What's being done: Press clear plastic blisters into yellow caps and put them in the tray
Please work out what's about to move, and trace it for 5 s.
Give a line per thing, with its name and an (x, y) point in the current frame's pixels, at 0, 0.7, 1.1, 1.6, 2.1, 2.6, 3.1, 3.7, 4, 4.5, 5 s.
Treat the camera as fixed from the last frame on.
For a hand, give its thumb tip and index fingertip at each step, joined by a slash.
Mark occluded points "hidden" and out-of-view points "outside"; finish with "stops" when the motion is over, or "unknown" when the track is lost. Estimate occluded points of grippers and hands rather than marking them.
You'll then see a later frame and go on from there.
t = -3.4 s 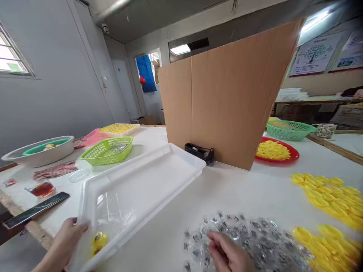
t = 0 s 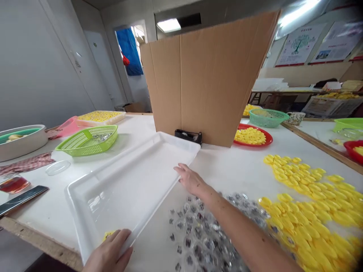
white plastic tray: (132, 190) (152, 176) stops
pile of clear plastic blisters: (218, 234) (223, 248) (226, 237) (215, 223) (212, 216) (209, 218) (204, 212) (201, 207) stops
left hand: (129, 241)/(132, 241) (188, 264)/(193, 231) outside/(236, 260) (217, 258)/(224, 226) outside (220, 244)/(230, 228) (249, 240)/(258, 238) (235, 241)/(245, 237) (231, 250)/(239, 247) (240, 261)/(249, 254) outside/(275, 260)
right hand: (182, 177)/(175, 168) (203, 224)/(198, 220) outside/(250, 248) (221, 253)/(225, 218) outside (267, 260)/(261, 256) (274, 233)/(266, 228) (264, 237)/(261, 242) (264, 240)/(261, 248) (309, 262)/(306, 260) (303, 251)/(304, 254)

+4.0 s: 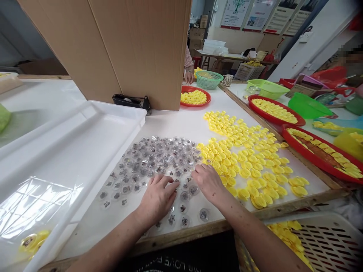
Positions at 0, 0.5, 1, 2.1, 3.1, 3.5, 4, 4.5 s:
yellow plastic cap: hidden (210, 178) (209, 179) (209, 192) (179, 188) stops
left hand: (173, 190)/(179, 185) (180, 194)/(186, 187) (203, 190)/(202, 182) (208, 196)/(211, 190) (178, 194)/(181, 188) stops
right hand: (197, 174)/(195, 179) (217, 175)/(216, 174) (216, 170)/(217, 172) (219, 199)/(217, 199) (188, 184)/(185, 185) (206, 172)/(201, 172) (196, 173)/(195, 173) (198, 173)/(199, 178)

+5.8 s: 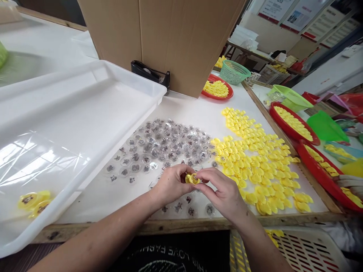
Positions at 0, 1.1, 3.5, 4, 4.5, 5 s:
yellow plastic cap: (192, 179) (194, 175) (18, 197) stops
clear printed plastic blister: (194, 178) (195, 175) (18, 196) stops
left hand: (197, 187)/(196, 179) (199, 183)/(198, 170) (94, 174)/(107, 165) (184, 170)/(185, 168) (216, 167)/(219, 164) (214, 170)/(216, 164)
right hand: (198, 184)/(195, 179) (201, 179)/(195, 172) (204, 185)/(202, 185) (197, 191)/(196, 195) (237, 194)/(234, 197) (229, 173)/(232, 171)

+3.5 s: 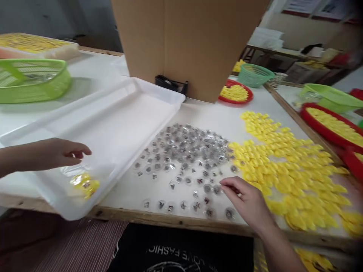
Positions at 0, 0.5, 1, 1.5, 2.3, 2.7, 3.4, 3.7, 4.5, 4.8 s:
yellow plastic cap: hidden hidden hidden (253, 175) (244, 179) (234, 188) (239, 190) (234, 187) (222, 183) (224, 187)
left hand: (128, 167)/(137, 161) (203, 168)/(204, 167) (236, 170)/(239, 168) (234, 173)/(236, 167) (215, 183)/(218, 174) (215, 182)/(218, 171) (235, 196)/(234, 175) (234, 191)/(236, 185) (222, 192)/(223, 185) (230, 201)/(230, 187)
right hand: (223, 185)/(221, 186) (216, 192)/(215, 196) (261, 199)/(257, 202) (251, 178)/(254, 176) (250, 181)/(249, 184) (237, 190)/(233, 193) (253, 186)/(251, 192) (251, 185)/(251, 189) (232, 192)/(232, 193) (235, 194)/(237, 182)

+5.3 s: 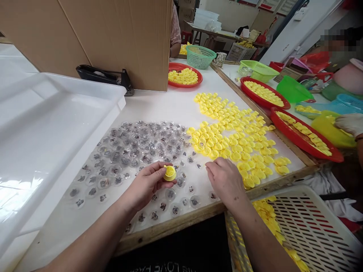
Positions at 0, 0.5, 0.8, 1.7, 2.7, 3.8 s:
yellow plastic cap: (170, 173) (168, 170) (168, 171) (160, 164) (167, 170) (171, 173)
clear printed plastic blister: hidden hidden hidden (174, 184) (176, 171) (172, 170)
left hand: (168, 168)/(170, 166) (163, 164)/(170, 160) (163, 165)/(171, 162) (157, 160)/(163, 156) (165, 165)/(170, 163) (173, 175)/(174, 167)
right hand: (209, 168)/(207, 172) (201, 161)/(200, 165) (178, 166)/(172, 165) (178, 189)/(171, 179) (179, 170)/(176, 166) (175, 177)/(172, 167)

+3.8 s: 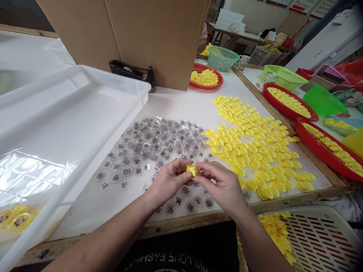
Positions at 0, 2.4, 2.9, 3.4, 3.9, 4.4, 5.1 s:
yellow plastic cap: (193, 171) outside outside hidden hidden hidden hidden
clear printed plastic blister: (194, 168) outside outside hidden hidden hidden hidden
yellow plastic cap: hidden hidden hidden (234, 175) (231, 173) (190, 171) (192, 173)
left hand: (197, 173)/(195, 165) outside outside/(0, 203) (121, 167)/(128, 156) (185, 188)/(188, 183) (193, 167)/(194, 164) (190, 166)/(193, 167)

